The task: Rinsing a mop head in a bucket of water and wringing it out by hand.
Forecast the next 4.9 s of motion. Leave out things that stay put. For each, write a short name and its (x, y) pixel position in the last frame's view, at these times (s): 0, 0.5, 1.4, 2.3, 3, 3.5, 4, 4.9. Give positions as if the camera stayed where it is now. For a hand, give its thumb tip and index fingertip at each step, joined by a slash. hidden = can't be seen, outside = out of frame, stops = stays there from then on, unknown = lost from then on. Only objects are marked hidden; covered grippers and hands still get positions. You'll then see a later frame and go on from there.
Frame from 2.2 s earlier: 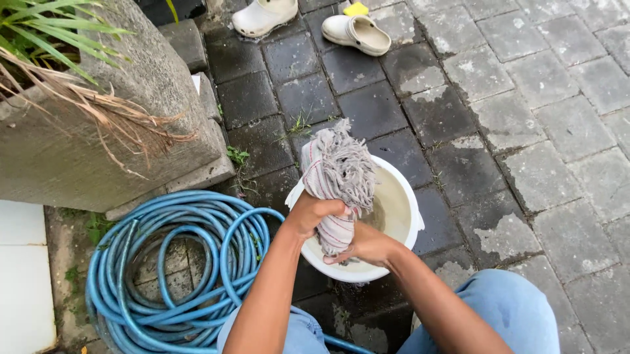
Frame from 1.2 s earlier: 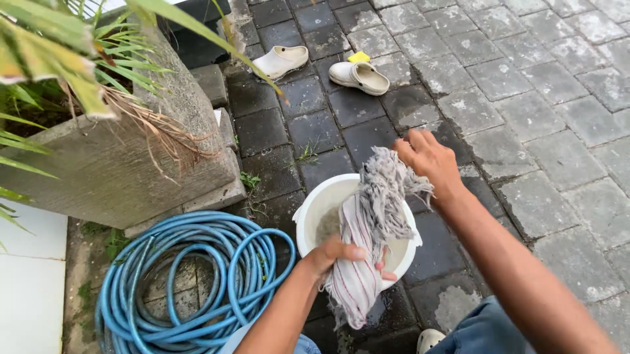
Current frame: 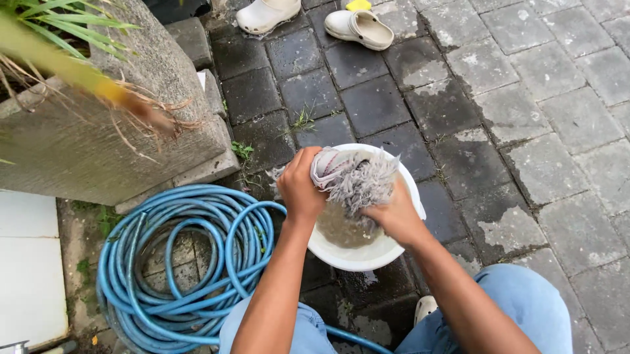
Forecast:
grey fringed mop head with red stripes: (352, 179) (360, 142) (390, 176) (334, 160) (358, 197) (355, 186) (257, 158) (227, 173)
white plastic bucket: (356, 212) (356, 212) (356, 212) (356, 212) (356, 212) (356, 212) (356, 212) (317, 231)
left hand: (328, 171)/(322, 153) (354, 178)/(339, 159) (378, 219)/(373, 191) (354, 189)/(345, 166) (357, 216)/(341, 164) (341, 206)/(331, 168) (258, 183)/(219, 149) (231, 178)/(197, 162)
right hand: (361, 211)/(362, 179) (365, 200)/(346, 184) (377, 208)/(354, 205) (373, 202)/(344, 229) (400, 181)/(395, 156) (386, 184)/(387, 166) (352, 286)/(344, 245) (358, 195)/(348, 188)

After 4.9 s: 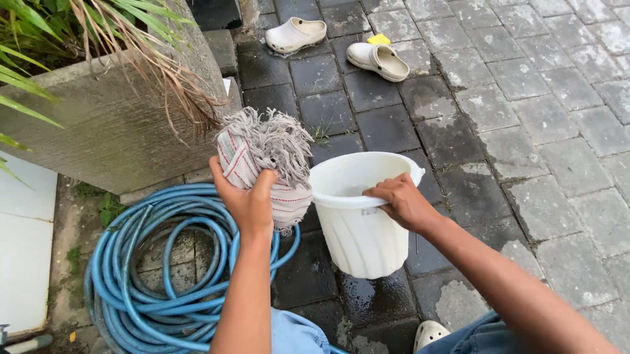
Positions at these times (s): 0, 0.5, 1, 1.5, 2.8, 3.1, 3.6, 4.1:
grey fringed mop head with red stripes: (266, 165) (264, 172) (267, 171) (263, 179) (251, 209) (252, 214) (261, 202) (265, 211)
white plastic bucket: (364, 211) (372, 196) (373, 190) (371, 185) (378, 140) (373, 131) (407, 80) (371, 112)
left hand: (269, 170)/(240, 153) (265, 172)/(235, 152) (268, 173)/(240, 153) (264, 179)/(238, 158) (246, 214)/(225, 186) (242, 219)/(224, 194) (255, 204)/(231, 174) (262, 209)/(238, 177)
right hand: (376, 203)/(367, 195) (367, 163)/(358, 157) (355, 159)/(351, 151) (361, 146)/(355, 140) (419, 107)/(411, 109) (413, 113)/(402, 118) (426, 94)/(411, 94) (415, 105)/(422, 93)

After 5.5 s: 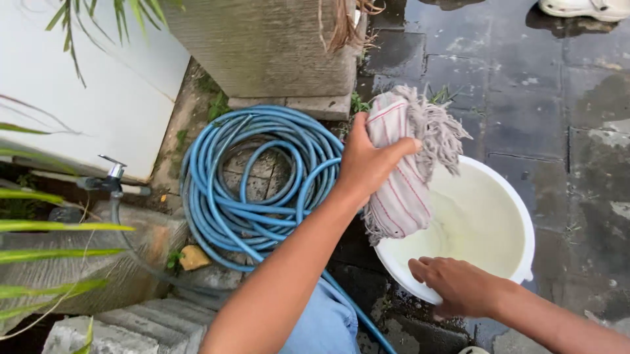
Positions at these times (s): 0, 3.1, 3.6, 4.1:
coiled blue garden hose: (261, 187) (261, 187) (258, 192) (282, 194)
left hand: (414, 142)/(385, 120) (206, 165)/(206, 170) (252, 208)/(251, 202) (355, 217)/(350, 213)

